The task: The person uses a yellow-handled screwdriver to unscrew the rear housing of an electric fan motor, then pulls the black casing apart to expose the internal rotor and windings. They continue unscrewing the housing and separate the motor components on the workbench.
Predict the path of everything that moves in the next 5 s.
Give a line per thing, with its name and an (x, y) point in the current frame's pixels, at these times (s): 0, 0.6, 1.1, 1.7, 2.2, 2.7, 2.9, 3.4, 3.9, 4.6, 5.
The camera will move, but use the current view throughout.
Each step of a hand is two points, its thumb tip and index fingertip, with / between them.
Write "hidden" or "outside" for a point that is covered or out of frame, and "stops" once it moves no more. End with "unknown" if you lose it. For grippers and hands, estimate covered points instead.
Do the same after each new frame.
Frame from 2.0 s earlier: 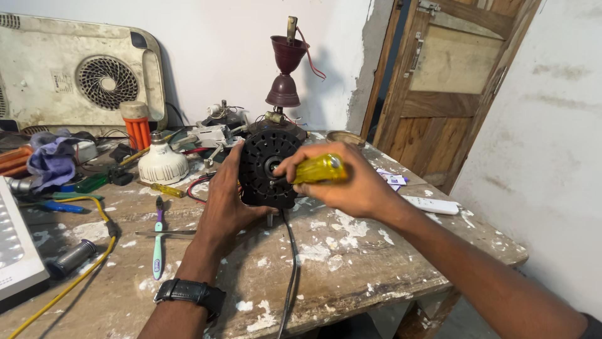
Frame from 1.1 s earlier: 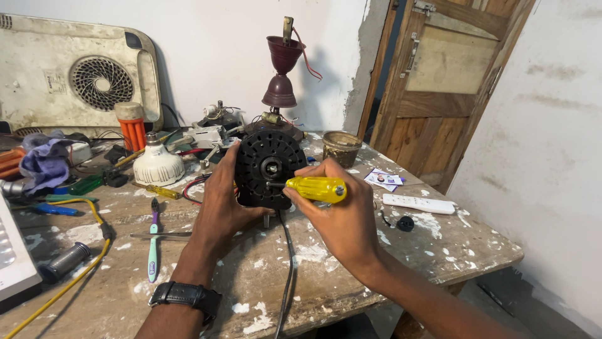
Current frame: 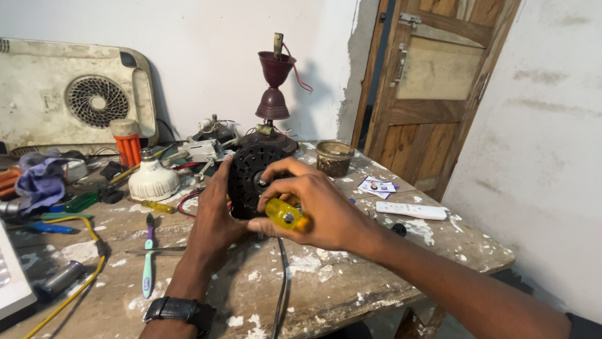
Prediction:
yellow-handled screwdriver: (284, 214) (307, 193) (295, 187) (288, 187) (266, 205) (293, 213) (290, 209) (288, 199) (289, 196) (297, 197) (290, 202)
right hand: (258, 231)/(268, 213) (285, 208)/(290, 191) (288, 197)/(303, 171) (288, 195)/(292, 164) (265, 227)/(283, 204) (290, 246)/(290, 207) (297, 234)/(301, 207) (291, 211)/(295, 184) (292, 214)/(314, 193) (308, 219)/(315, 177) (304, 215)/(292, 190)

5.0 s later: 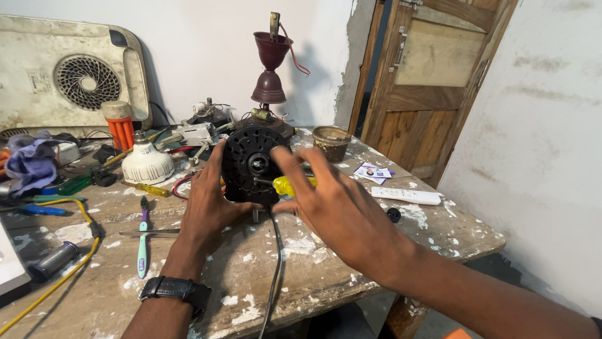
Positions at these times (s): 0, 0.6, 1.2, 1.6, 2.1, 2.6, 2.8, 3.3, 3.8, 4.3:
yellow-handled screwdriver: (285, 186) (286, 185) (287, 193) (279, 191) (290, 190) (286, 191) (285, 198) (282, 194) (290, 185) (293, 191)
right hand: (299, 199)/(288, 174) (294, 200)/(304, 185) (280, 212)/(289, 188) (307, 210)/(281, 194) (314, 209)/(293, 195) (316, 216)/(292, 195) (311, 218)/(271, 192) (305, 204)/(274, 180) (300, 206)/(282, 185) (313, 209)/(280, 183)

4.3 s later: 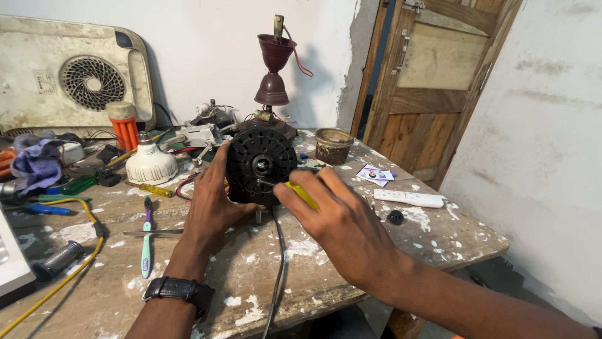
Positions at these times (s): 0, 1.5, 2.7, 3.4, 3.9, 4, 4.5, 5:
right hand: (316, 210)/(284, 184) (307, 215)/(276, 191) (295, 220)/(292, 184) (333, 212)/(292, 193) (310, 224)/(305, 212) (303, 223)/(303, 204) (304, 219)/(309, 200) (300, 235)/(292, 201)

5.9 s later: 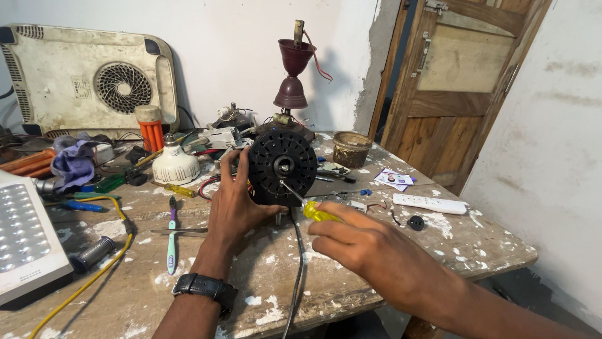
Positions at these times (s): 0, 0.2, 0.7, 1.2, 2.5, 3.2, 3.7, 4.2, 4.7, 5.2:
yellow-handled screwdriver: (315, 212) (316, 221) (375, 183) (341, 197) (346, 202) (366, 201) (370, 198) (371, 209) (362, 174) (375, 203)
round black vented motor cover: (282, 167) (282, 166) (283, 167) (281, 169) (278, 173) (296, 172) (310, 174) (310, 153) (318, 150) (314, 164)
fan motor in black cylindrical casing: (282, 165) (282, 164) (283, 165) (281, 165) (270, 162) stops
left hand: (283, 211)/(247, 145) (282, 211)/(248, 146) (283, 213)/(247, 144) (281, 214)/(245, 148) (236, 167)/(239, 149) (287, 198)/(281, 202) (314, 197)/(310, 188) (321, 174)/(312, 169) (324, 172)/(320, 172) (312, 187)/(302, 180)
right hand: (347, 253)/(318, 240) (347, 257)/(331, 240) (345, 160)/(340, 146) (305, 169)/(324, 149) (310, 159)/(309, 148) (333, 155)/(329, 144) (341, 156)/(340, 143) (336, 168)/(338, 162) (337, 169)/(341, 160) (355, 208)/(355, 203)

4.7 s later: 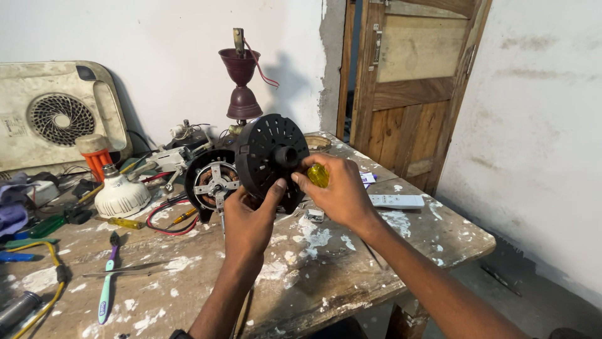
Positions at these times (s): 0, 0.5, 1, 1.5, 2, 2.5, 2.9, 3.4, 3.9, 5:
yellow-handled screwdriver: (322, 179) (345, 205) (348, 211) (352, 206) (359, 217) (297, 177) (245, 197) (265, 170) (265, 181) (302, 198)
round black vented motor cover: (273, 160) (273, 175) (260, 191) (271, 191) (283, 189) (245, 185) (173, 211) (116, 236) (118, 257) (88, 280)
fan motor in black cylindrical casing: (214, 184) (214, 184) (214, 184) (214, 184) (214, 184) (214, 184) (222, 181) (229, 179) stops
left hand: (280, 183)/(279, 182) (273, 199)/(264, 192) (260, 208)/(252, 202) (269, 206)/(265, 196) (283, 233)/(279, 196) (255, 260)/(192, 167) (217, 272)/(116, 150) (153, 277)/(77, 206) (156, 292)/(85, 233) (210, 202)/(229, 184)
right hand: (295, 177)/(299, 167) (325, 212)/(324, 207) (327, 215)/(329, 214) (312, 198)/(318, 176) (313, 203)/(306, 189) (283, 188)/(271, 159) (242, 207)/(230, 196) (244, 179)/(238, 171) (250, 189)/(243, 176) (256, 168)/(254, 155)

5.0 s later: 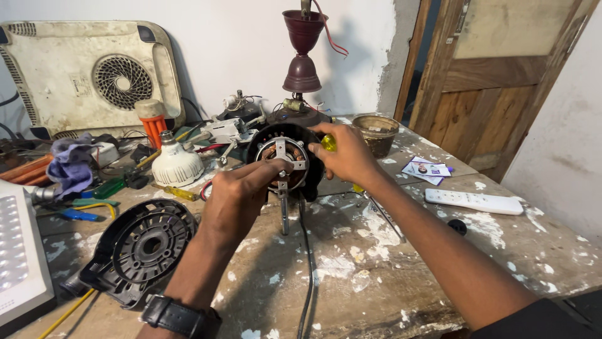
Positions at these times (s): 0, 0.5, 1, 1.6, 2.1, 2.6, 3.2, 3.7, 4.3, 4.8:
yellow-handled screwdriver: (356, 185) (322, 145) (312, 148) (320, 150) (374, 173) (358, 169) (404, 206) (382, 174) (355, 179) (349, 179)
fan motor in black cylindrical casing: (285, 160) (282, 160) (281, 159) (288, 158) (289, 161) (288, 161) (286, 159) (261, 163) (266, 169) (275, 173)
left hand: (263, 180)/(285, 163) (275, 176)/(286, 159) (273, 178)/(283, 162) (306, 175)/(310, 158) (282, 182)/(278, 155) (276, 187)/(275, 162) (316, 167)/(254, 131) (238, 156)/(211, 145) (195, 179)/(213, 162) (205, 174)/(224, 162)
right hand: (309, 148)/(307, 133) (307, 140)/(305, 125) (311, 148)/(305, 130) (315, 157)/(311, 149) (342, 124)/(341, 122) (342, 117)/(343, 118) (411, 209)/(404, 194) (384, 186)/(384, 181) (341, 179)/(359, 164) (328, 180)/(339, 173)

